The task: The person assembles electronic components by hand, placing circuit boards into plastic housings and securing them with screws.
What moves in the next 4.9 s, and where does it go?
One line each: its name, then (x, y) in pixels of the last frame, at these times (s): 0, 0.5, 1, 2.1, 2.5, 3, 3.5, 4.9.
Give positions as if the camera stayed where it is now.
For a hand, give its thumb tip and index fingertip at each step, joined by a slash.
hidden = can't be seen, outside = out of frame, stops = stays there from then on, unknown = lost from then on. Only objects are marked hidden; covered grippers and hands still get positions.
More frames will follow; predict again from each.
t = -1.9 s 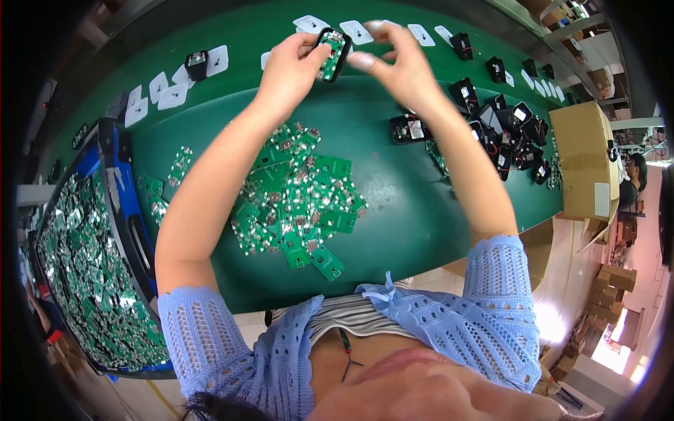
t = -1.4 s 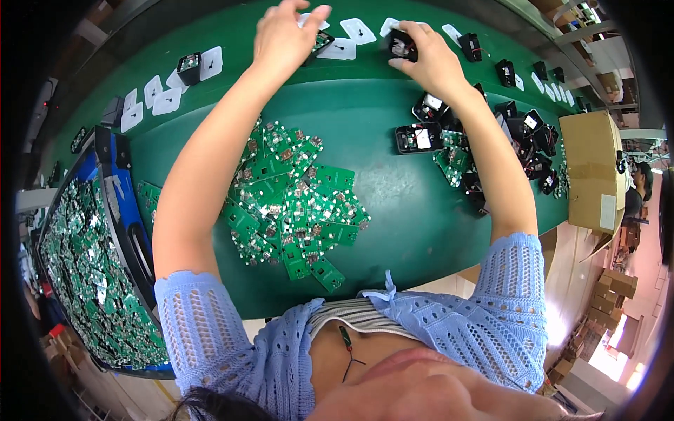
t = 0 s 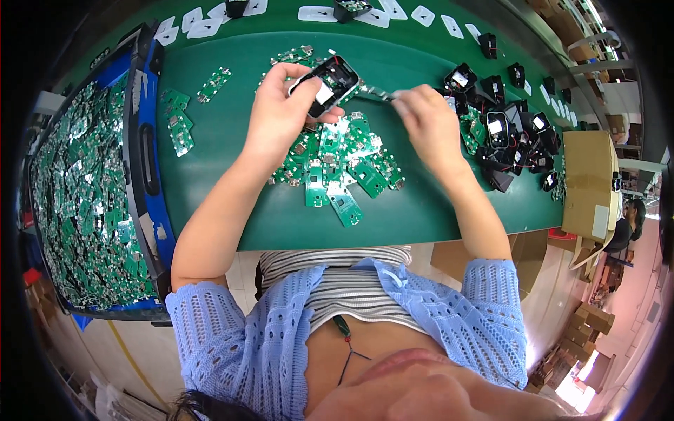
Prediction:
black plastic housing: (325, 85) (328, 104) (334, 99) (331, 103) (332, 100) (331, 101) (335, 103) (348, 101)
green circuit board: (377, 94) (353, 79) (349, 92) (358, 105) (350, 92) (353, 94) (358, 96) (340, 112)
left hand: (318, 78)/(314, 75) (332, 83)/(324, 76) (346, 87)/(331, 83) (355, 107)/(354, 90) (345, 105)/(340, 68) (345, 108)/(343, 69) (350, 106)/(353, 69) (339, 106)/(344, 79)
right hand: (401, 102)/(401, 95) (383, 90)/(392, 72) (368, 109)/(378, 89) (373, 98)/(380, 87) (373, 107)/(374, 96) (378, 116)/(370, 103) (376, 106)/(387, 96) (362, 125)/(360, 106)

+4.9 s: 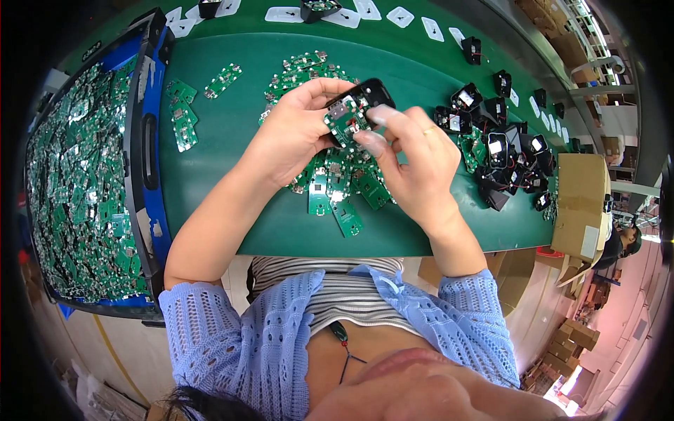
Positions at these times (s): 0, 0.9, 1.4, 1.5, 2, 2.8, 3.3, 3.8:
black plastic housing: (359, 111) (357, 93) (362, 91) (361, 80) (397, 36) (383, 23) stops
black plastic housing: (472, 51) (472, 51) (472, 51) (472, 51) (457, 42) (399, 70) (325, 73) (362, 127)
green circuit board: (351, 121) (365, 96) (371, 88) (366, 77) (399, 36) (385, 20) stops
green circuit board: hidden hidden hidden hidden hidden hidden (361, 93) (372, 83)
left hand: (351, 115)/(357, 88) (350, 95)/(355, 71) (368, 94)/(363, 70) (357, 73)/(355, 65) (406, 28)/(391, 28) (395, 47)/(389, 52) (306, 62)/(318, 58) (353, 114)/(367, 104)
right hand: (372, 136)/(372, 117) (372, 107)/(376, 95) (377, 104)/(377, 93) (377, 97)/(378, 79) (454, 45)/(478, 31) (429, 59)/(426, 48) (362, 102)/(371, 83) (376, 83)/(377, 62)

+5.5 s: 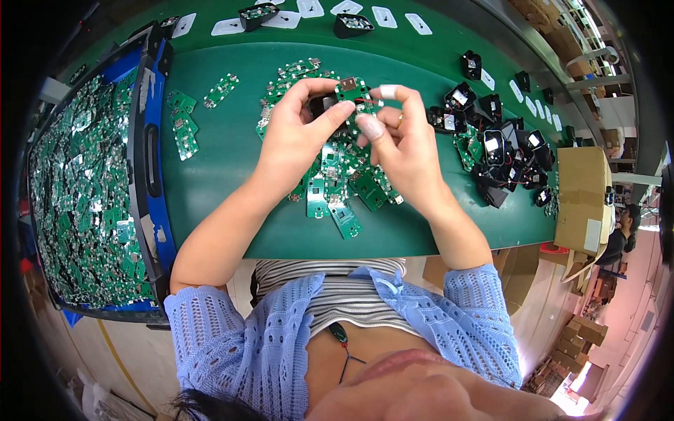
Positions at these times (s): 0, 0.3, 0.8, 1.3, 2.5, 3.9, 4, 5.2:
black plastic housing: (335, 109) (333, 118) (328, 117) (336, 114) (330, 109) (326, 105) (321, 102) (314, 101)
green circuit board: (357, 104) (351, 114) (351, 105) (359, 117) (353, 103) (353, 103) (350, 99) (344, 92)
left hand: (348, 97)/(342, 85) (347, 105)/(343, 98) (347, 108)/(351, 95) (357, 104)/(357, 97) (347, 109)/(346, 96) (353, 104)/(351, 88) (348, 103)/(346, 82) (336, 99)/(336, 71)
right hand: (367, 118)/(381, 94) (365, 107)/(364, 93) (368, 105)/(373, 99) (368, 101)/(372, 94) (361, 110)/(363, 103) (364, 96)/(374, 89) (368, 96)/(379, 87) (360, 106)/(372, 93)

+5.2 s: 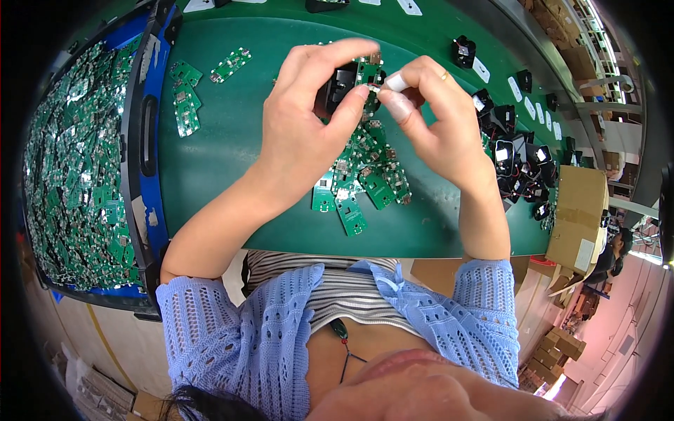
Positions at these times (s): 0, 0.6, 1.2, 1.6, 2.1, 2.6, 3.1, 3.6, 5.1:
black plastic housing: (342, 88) (340, 95) (338, 89) (338, 77) (342, 79) (342, 84) (340, 92) (349, 86) (360, 81)
left hand: (360, 88)/(365, 59) (370, 92)/(370, 80) (369, 88)/(369, 77) (362, 78)/(358, 45) (360, 84)/(360, 49) (363, 89)/(366, 55) (362, 91)/(363, 61) (350, 68)/(353, 55) (356, 98)/(359, 46)
right hand: (384, 99)/(398, 88) (386, 95)/(392, 85) (381, 90)/(392, 80) (391, 94)/(398, 83) (393, 97)/(393, 83) (392, 92)/(399, 80) (390, 97)/(391, 95) (405, 70)/(406, 54) (388, 75)/(399, 60)

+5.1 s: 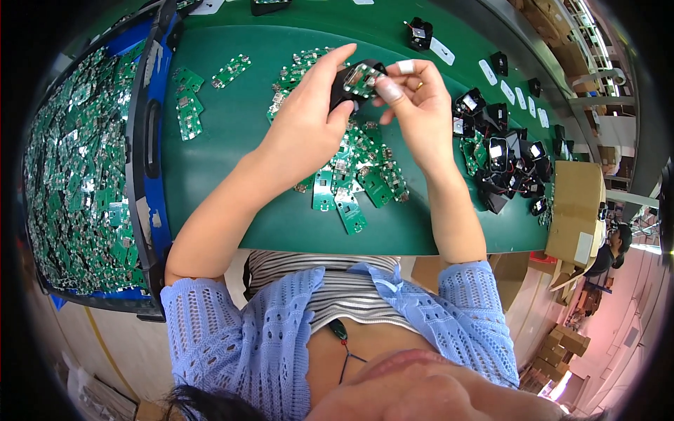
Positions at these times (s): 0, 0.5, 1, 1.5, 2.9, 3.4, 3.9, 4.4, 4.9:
black plastic housing: (355, 84) (333, 67) (346, 77) (362, 76) (352, 1) (340, 14) (335, 20) (335, 17) (335, 7)
black plastic housing: (419, 34) (419, 34) (419, 34) (419, 34) (399, 25) (403, 31) (384, 42) (387, 24) (328, 51)
green circuit board: (363, 80) (333, 97) (359, 93) (363, 79) outside (343, 11) (338, 14) (338, 10) (337, 2)
left hand: (351, 100)/(353, 51) (347, 65)/(349, 68) (341, 69)/(354, 62) (339, 71)/(347, 57) outside (338, 7)/(324, 9) (334, 15)/(322, 17) (380, 12)/(374, 19) (313, 45)/(318, 38)
right hand: (381, 77)/(392, 63) (359, 113)/(369, 84) (364, 104)/(371, 95) (365, 87)/(375, 79) (409, 18)/(410, 13) (416, 20)/outside (384, 39)/(348, 19) (392, 9)/outside (348, 95)/(342, 76)

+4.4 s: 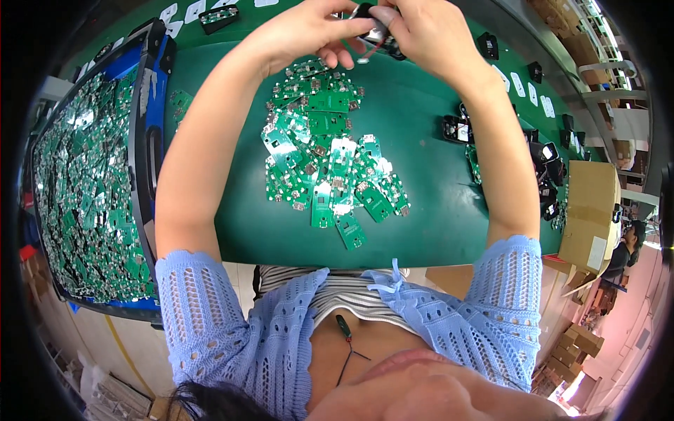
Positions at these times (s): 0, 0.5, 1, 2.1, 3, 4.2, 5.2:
black plastic housing: (325, 26) (310, 26) stops
black plastic housing: (379, 31) (318, 68) (352, 128) (351, 105) (366, 111) (339, 111) (330, 119)
green circuit board: (327, 19) (310, 21) (310, 21) (310, 21) (310, 21) (310, 21) hidden
green circuit board: hidden (340, 94) (370, 85) (429, 84) (378, 97) (359, 117) (354, 123)
left hand: (372, 17)/(368, 24) (304, 60)/(311, 49) (350, 106)/(353, 95) (346, 94)/(349, 98) (356, 96)/(357, 94) (359, 108)/(357, 95) (359, 109)/(358, 98)
right hand: (384, 13)/outside (348, 104)/(341, 85) (393, 76)/(384, 64) (450, 98)/(446, 92) (404, 108)/(406, 107) (384, 110)/(393, 103) (378, 112)/(383, 102)

